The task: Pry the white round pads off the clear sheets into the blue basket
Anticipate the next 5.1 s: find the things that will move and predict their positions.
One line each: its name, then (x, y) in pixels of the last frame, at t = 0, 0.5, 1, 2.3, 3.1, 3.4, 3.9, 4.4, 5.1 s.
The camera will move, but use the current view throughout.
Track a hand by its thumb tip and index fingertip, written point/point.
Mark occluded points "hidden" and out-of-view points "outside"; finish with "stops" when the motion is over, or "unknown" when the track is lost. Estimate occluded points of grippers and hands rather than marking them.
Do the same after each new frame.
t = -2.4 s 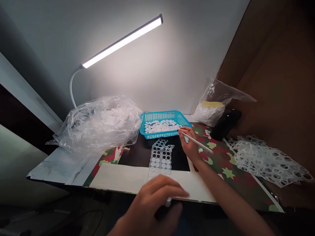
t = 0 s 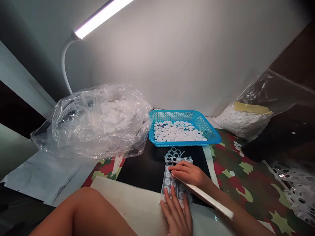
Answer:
thin white stick tool: (206, 196) (214, 184) (236, 186) (212, 185) (218, 185) (217, 186) (215, 181) (215, 179) (214, 179)
right hand: (176, 176)/(170, 177) (186, 164)/(179, 163) (198, 164)/(195, 162) (187, 169)/(181, 170) (190, 176)/(185, 179) (190, 179)/(185, 181) stops

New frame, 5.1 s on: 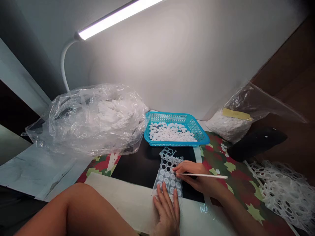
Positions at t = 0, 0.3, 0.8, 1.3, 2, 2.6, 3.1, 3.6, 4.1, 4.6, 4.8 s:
thin white stick tool: (201, 175) (201, 182) (214, 177) (208, 182) (211, 183) (210, 183) (211, 183) (210, 182) (215, 172) (234, 160) (210, 175)
right hand: (179, 175)/(176, 177) (179, 175)/(173, 177) (190, 158)/(185, 155) (184, 174)/(177, 175) (186, 179)/(180, 180) (187, 177)/(180, 178) (187, 178)/(181, 180) (186, 178)/(180, 179) (189, 165)/(184, 163) (203, 154)/(199, 152) (185, 176)/(180, 176)

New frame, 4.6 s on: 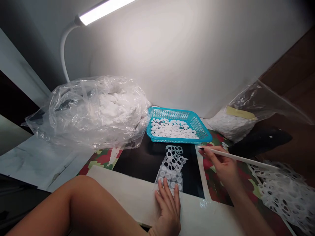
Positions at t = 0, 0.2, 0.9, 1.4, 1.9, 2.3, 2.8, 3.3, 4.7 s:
thin white stick tool: (237, 158) (212, 172) (210, 179) (210, 184) (202, 190) (218, 179) (208, 198) (218, 195) (193, 201)
right hand: (205, 151)/(202, 150) (187, 172)/(182, 172) (186, 179)/(182, 181) (185, 177)/(178, 177) (189, 172)/(180, 170) (191, 165)/(184, 163) (184, 171)/(176, 166) (187, 166)/(186, 166) (169, 175)/(170, 170)

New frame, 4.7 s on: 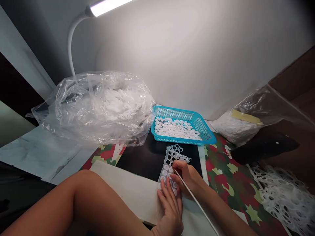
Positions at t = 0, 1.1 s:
thin white stick tool: (196, 201) (199, 186)
right hand: (172, 175)/(173, 170) (173, 177)/(171, 177)

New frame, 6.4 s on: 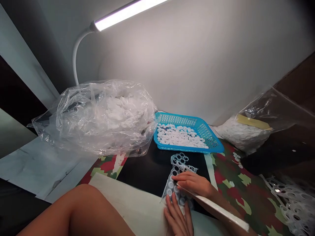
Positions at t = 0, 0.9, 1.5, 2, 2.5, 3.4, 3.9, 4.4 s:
thin white stick tool: (213, 205) (219, 200) (215, 190) (214, 191) (208, 186) (210, 189) (210, 187) (211, 194)
left hand: (186, 221)/(190, 199) (191, 235)/(189, 201) (181, 222)/(175, 202) outside/(188, 200) outside/(187, 197) outside/(183, 196) outside/(182, 192) outside/(182, 193)
right hand: (180, 188)/(177, 187) (188, 178)/(180, 178) (185, 175)/(179, 174) (185, 176)/(178, 175) (182, 184)/(180, 188) (183, 188)/(179, 186) stops

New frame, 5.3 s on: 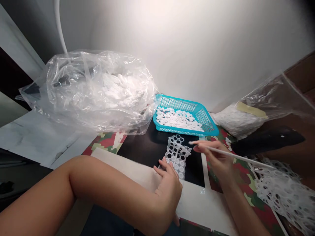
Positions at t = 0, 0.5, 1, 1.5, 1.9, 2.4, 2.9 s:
thin white stick tool: (232, 155) (206, 169) (207, 170) (204, 193) (206, 186) (218, 169) (218, 180)
left hand: (177, 226)/(174, 169) (179, 223)/(176, 174) (179, 223)/(177, 174) (179, 224)/(177, 173) (181, 219)/(176, 174) (180, 222)/(177, 174) (181, 214)/(180, 172)
right hand: (200, 146)/(200, 147) (182, 165)/(178, 166) (182, 166)/(179, 168) (178, 169)/(171, 168) (179, 163)/(172, 160) (189, 153)/(184, 149) (188, 166)/(183, 166)

